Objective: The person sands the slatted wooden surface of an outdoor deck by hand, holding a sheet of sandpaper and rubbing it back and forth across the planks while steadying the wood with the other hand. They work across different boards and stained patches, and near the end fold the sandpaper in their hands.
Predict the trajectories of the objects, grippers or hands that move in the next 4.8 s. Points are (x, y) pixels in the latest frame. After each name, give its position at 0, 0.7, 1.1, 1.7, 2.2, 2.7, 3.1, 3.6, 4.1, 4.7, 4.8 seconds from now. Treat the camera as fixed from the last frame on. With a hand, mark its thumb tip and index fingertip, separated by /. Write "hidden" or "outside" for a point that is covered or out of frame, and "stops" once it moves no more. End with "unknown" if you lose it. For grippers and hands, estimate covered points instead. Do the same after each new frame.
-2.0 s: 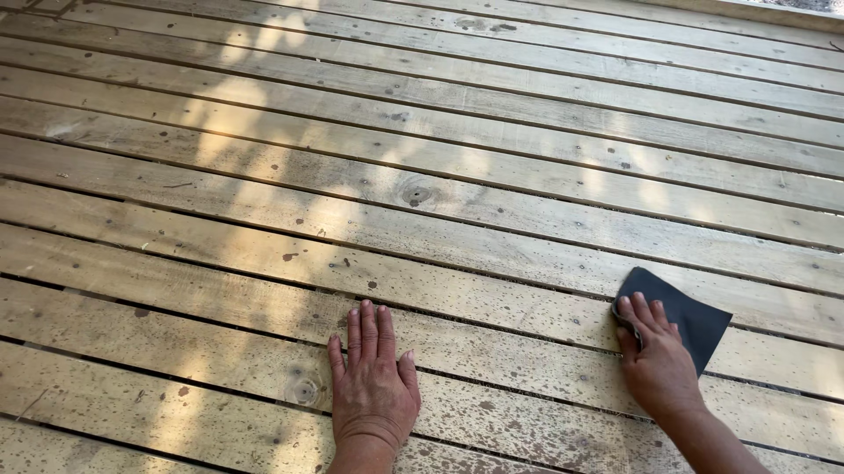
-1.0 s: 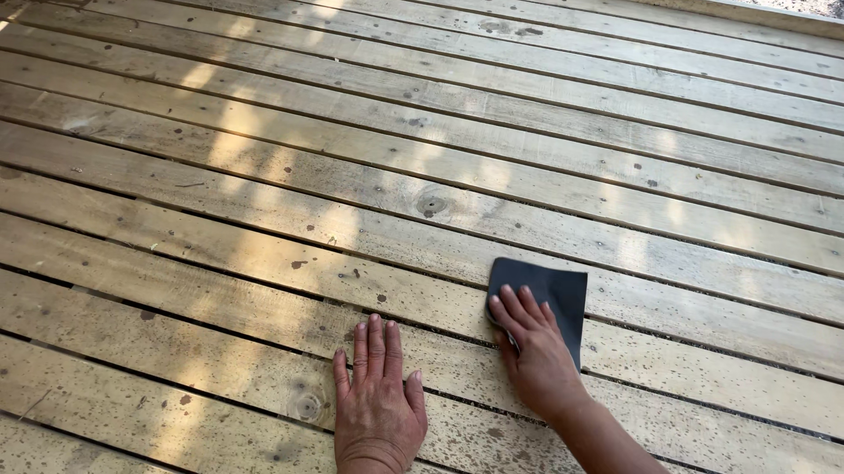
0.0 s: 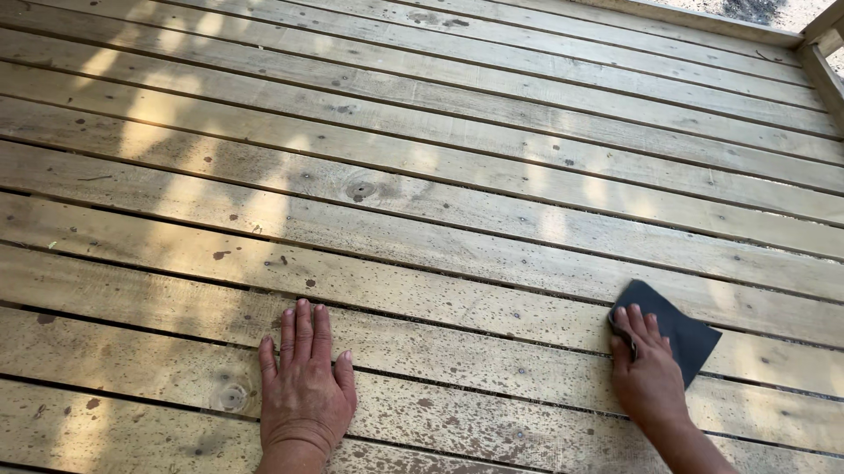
dark gray sandpaper sheet: (665, 332) (564, 318) (513, 276) (447, 299) (413, 317) (397, 291) (428, 271) (442, 267) (523, 252) (441, 203) (347, 200)
left hand: (345, 354)/(316, 299) (342, 358)/(315, 304) (346, 352)/(316, 299) (356, 340)/(323, 288) (284, 304)/(270, 255) (273, 276)/(255, 232) (222, 298)/(173, 256) (227, 303)/(181, 263) (229, 308)/(176, 263) (227, 306)/(176, 263) (225, 303)/(173, 260)
right hand: (615, 340)/(619, 312) (515, 330)/(517, 302) (467, 294)/(467, 264) (407, 328)/(405, 291) (365, 342)/(370, 306) (351, 315)/(358, 275) (370, 269)/(396, 238) (390, 261)/(416, 233) (469, 226)/(495, 208) (391, 196)/(411, 175) (303, 213)/(313, 188)

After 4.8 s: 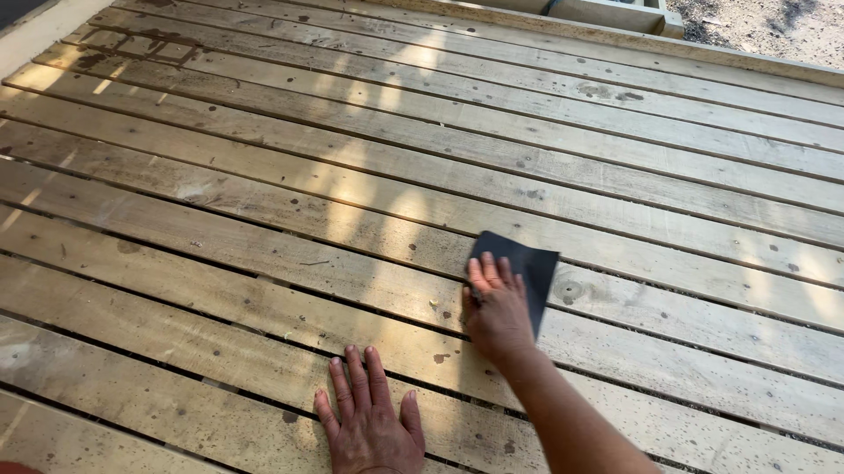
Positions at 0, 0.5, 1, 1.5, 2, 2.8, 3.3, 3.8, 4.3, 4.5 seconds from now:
dark gray sandpaper sheet: (514, 280) (599, 315) (699, 394) (672, 427) (605, 420) (494, 314) (441, 299) (442, 317) (506, 368) (708, 430)
left hand: (411, 391)/(365, 343) (413, 390)/(365, 340) (410, 388)/(366, 341) (410, 387)/(366, 341) (413, 386)/(368, 338) (414, 385)/(371, 337) (410, 392)/(373, 339) (406, 386)/(371, 337) (399, 375)/(365, 333) (371, 386)/(341, 334)
right hand: (469, 291)/(476, 263) (540, 311)/(556, 282) (627, 374)/(645, 342) (611, 430)/(618, 388) (556, 436)/(553, 388) (461, 344)/(451, 295) (412, 332)/(399, 292) (422, 345)/(408, 308) (467, 398)/(468, 362) (631, 424)/(637, 387)

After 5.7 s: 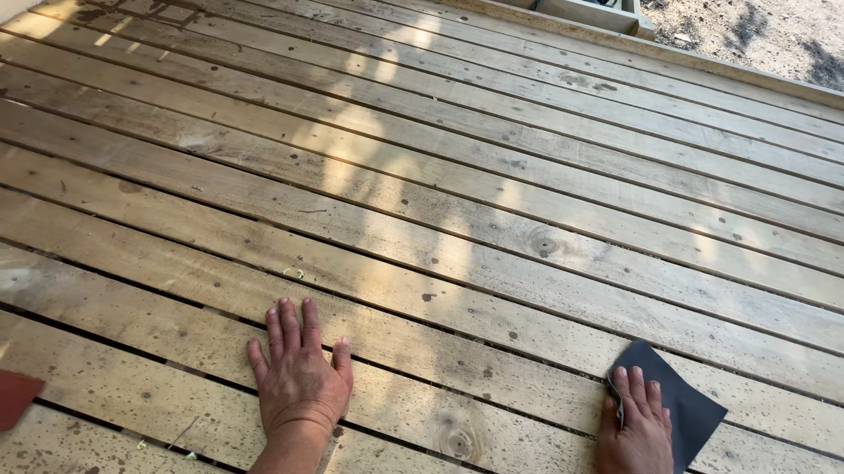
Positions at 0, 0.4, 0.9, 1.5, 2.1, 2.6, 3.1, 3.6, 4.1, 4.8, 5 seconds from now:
dark gray sandpaper sheet: (665, 403) (592, 350) (526, 329) (483, 327) (586, 373) (546, 332) (456, 259) (347, 292) (353, 293) (398, 282) (386, 336)
left hand: (343, 342)/(303, 299) (344, 342)/(303, 298) (348, 343)/(308, 297) (362, 341)/(356, 282) (245, 299)/(184, 273) (262, 308)/(215, 273) (265, 313)/(219, 277) (257, 314)/(214, 278) (253, 308)/(210, 274) (254, 308)/(213, 273) (258, 307)/(217, 270)
right hand: (603, 387)/(616, 356) (544, 359)/(549, 325) (481, 348)/(487, 314) (439, 333)/(447, 303) (531, 332)/(563, 319) (498, 319)/(521, 296) (410, 270)/(427, 240) (312, 329)/(317, 288) (314, 323)/(324, 281) (363, 311)/(364, 270) (347, 362)/(347, 316)

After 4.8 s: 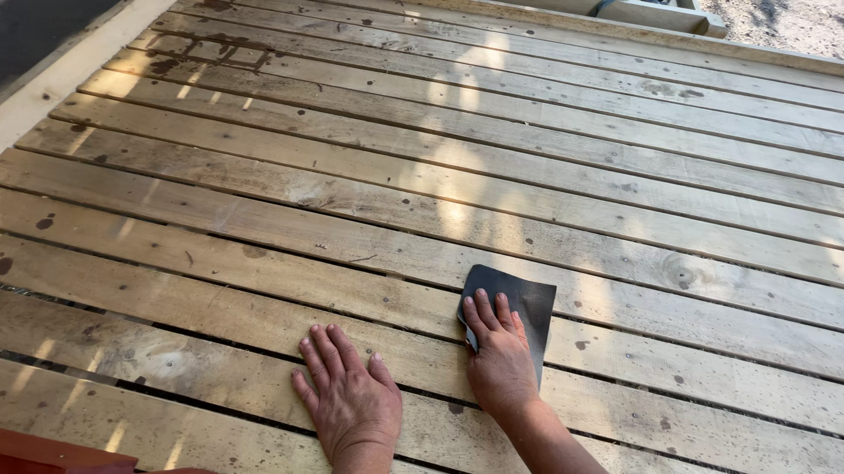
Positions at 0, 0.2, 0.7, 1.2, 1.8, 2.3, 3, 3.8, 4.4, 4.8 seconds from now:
dark gray sandpaper sheet: (509, 316) (503, 373) (461, 345) (487, 340) (591, 343) (570, 335) (498, 310) (438, 296) (431, 294) (412, 289)
right hand: (475, 349)/(470, 306) (467, 403)/(458, 355) (446, 387)/(411, 332) (451, 367)/(437, 320) (547, 357)/(547, 321) (524, 354)/(528, 317) (456, 335)/(456, 297) (420, 331)/(401, 327) (415, 335)/(396, 327) (396, 326)/(384, 323)

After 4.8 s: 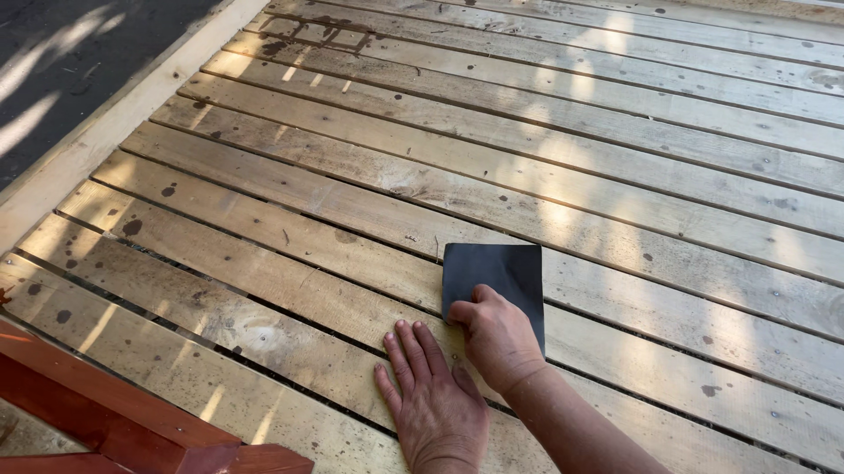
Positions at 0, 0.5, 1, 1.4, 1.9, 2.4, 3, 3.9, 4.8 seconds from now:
dark gray sandpaper sheet: (493, 292) (484, 288) (461, 281) (504, 298) (614, 333) (534, 303) (543, 302) (561, 313) (551, 310)
right hand: (472, 330)/(459, 325) (461, 325)/(445, 318) (438, 315)/(425, 307) (476, 337)/(461, 327) (572, 369)/(563, 363) (498, 331)/(490, 328) (505, 335)/(502, 329) (517, 335)/(511, 338) (502, 332)/(500, 331)

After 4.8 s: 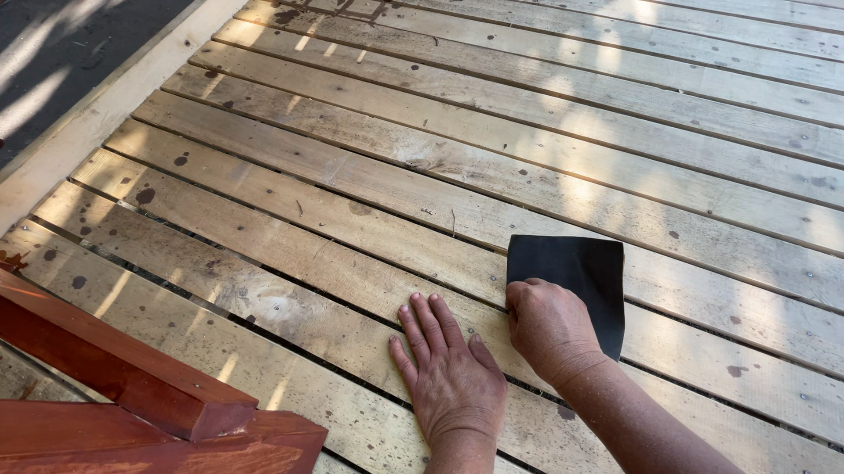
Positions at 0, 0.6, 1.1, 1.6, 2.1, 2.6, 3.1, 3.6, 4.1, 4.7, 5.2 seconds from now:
dark gray sandpaper sheet: (567, 290) (557, 287) (573, 289) (575, 291) (574, 292) (502, 264) (485, 263) (468, 256) (698, 339) (645, 319) (643, 316)
right hand: (516, 310)/(514, 310) (505, 317)/(506, 315) (511, 298)/(504, 291) (505, 305)/(502, 302) (531, 324)/(529, 308) (478, 307)/(465, 294) (452, 304)/(450, 299) (441, 294)/(433, 286) (659, 386)/(638, 363) (619, 366)/(601, 353) (610, 362)/(601, 351)

